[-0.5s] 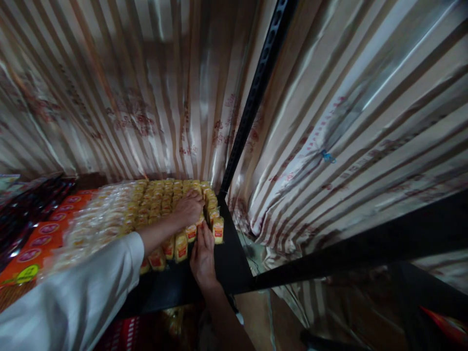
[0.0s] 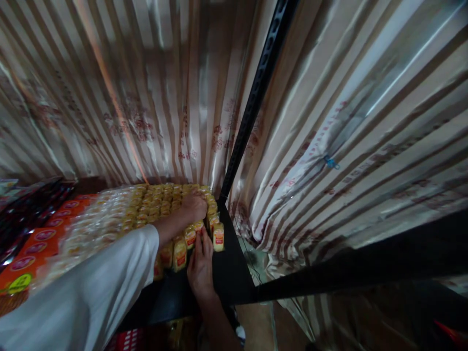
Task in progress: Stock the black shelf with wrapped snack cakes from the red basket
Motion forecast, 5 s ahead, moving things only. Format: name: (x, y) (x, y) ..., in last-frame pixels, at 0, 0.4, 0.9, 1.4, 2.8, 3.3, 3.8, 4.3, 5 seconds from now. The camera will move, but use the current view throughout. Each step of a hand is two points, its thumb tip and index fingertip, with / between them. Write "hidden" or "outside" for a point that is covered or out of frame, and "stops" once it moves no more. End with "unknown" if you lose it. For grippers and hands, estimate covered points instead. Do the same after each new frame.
yellow wrapped snack cake: (219, 238) (219, 238) (219, 238) (219, 238) (210, 227) (210, 232) (211, 227) stops
right hand: (198, 253)/(198, 230) (198, 253)/(198, 230) (198, 251)/(199, 229) (197, 250)/(198, 228) (212, 237)/(214, 223) (215, 238)/(214, 223) (220, 205)/(209, 202) (222, 200)/(209, 196) (216, 192)/(203, 191)

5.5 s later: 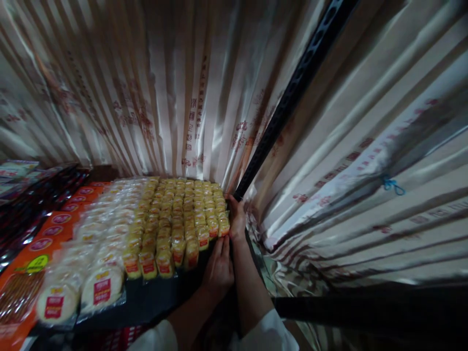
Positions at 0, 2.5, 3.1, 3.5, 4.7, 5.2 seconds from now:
yellow wrapped snack cake: hidden hidden outside (216, 317) (242, 191) (234, 187)
left hand: (227, 259)/(227, 238) outside unknown
right hand: (241, 201)/(229, 196) (170, 347)/(174, 329) outside/(179, 342) (216, 326)/(218, 300) unknown

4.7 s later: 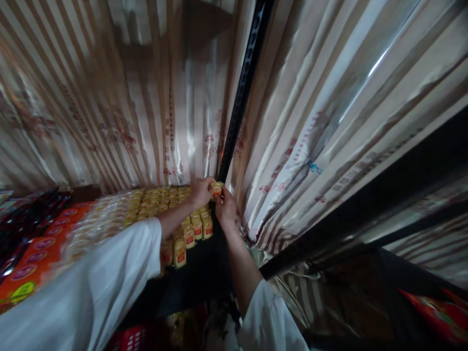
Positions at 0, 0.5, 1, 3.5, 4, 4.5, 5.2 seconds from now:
yellow wrapped snack cake: (216, 190) (212, 189) (210, 195) stops
left hand: (213, 190)/(216, 185) (209, 189)/(211, 184) (210, 194)/(207, 191) unknown

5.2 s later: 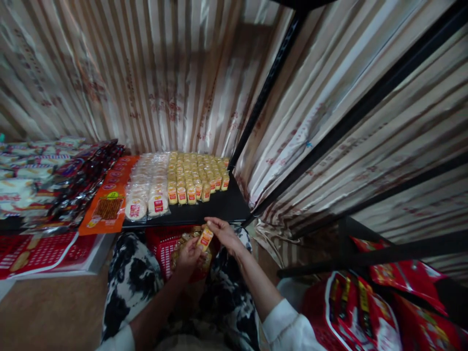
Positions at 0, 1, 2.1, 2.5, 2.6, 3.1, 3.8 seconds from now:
yellow wrapped snack cake: (205, 238) (227, 193) (234, 163) (231, 165) (230, 166) stops
left hand: (204, 243)/(201, 239) (226, 190)/(224, 182) (234, 159)/(235, 156) (230, 163)/(231, 161) (229, 163)/(229, 161) (229, 163)/(229, 163) (235, 168)/(238, 170)
right hand: (207, 222)/(204, 219) (230, 194)/(225, 189) (244, 169)/(240, 164) (236, 171)/(233, 167) (235, 171)/(232, 167) (232, 175)/(228, 170) (238, 175)/(235, 171)

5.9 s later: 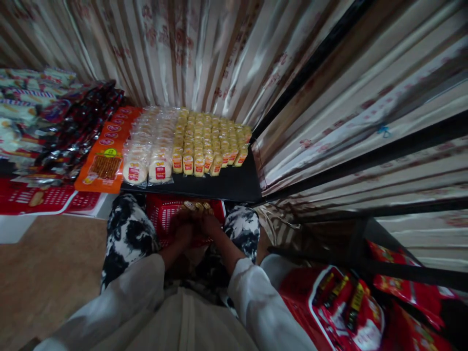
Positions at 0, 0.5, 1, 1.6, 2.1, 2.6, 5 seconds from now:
yellow wrapped snack cake: hidden (194, 217) (208, 208) (245, 173) (264, 138) (256, 142) (249, 138)
right hand: (201, 219)/(199, 220) (203, 210)/(198, 212) (216, 201)/(212, 204) (256, 176)/(254, 168) (267, 150)/(268, 142) (258, 150)/(256, 144) (209, 222)/(205, 217)

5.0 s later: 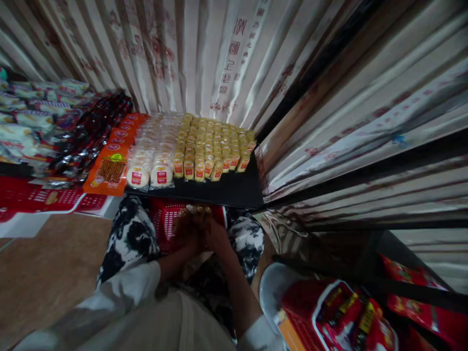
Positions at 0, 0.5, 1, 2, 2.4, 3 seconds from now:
yellow wrapped snack cake: hidden hidden (198, 216) (212, 216) (230, 215) (244, 196)

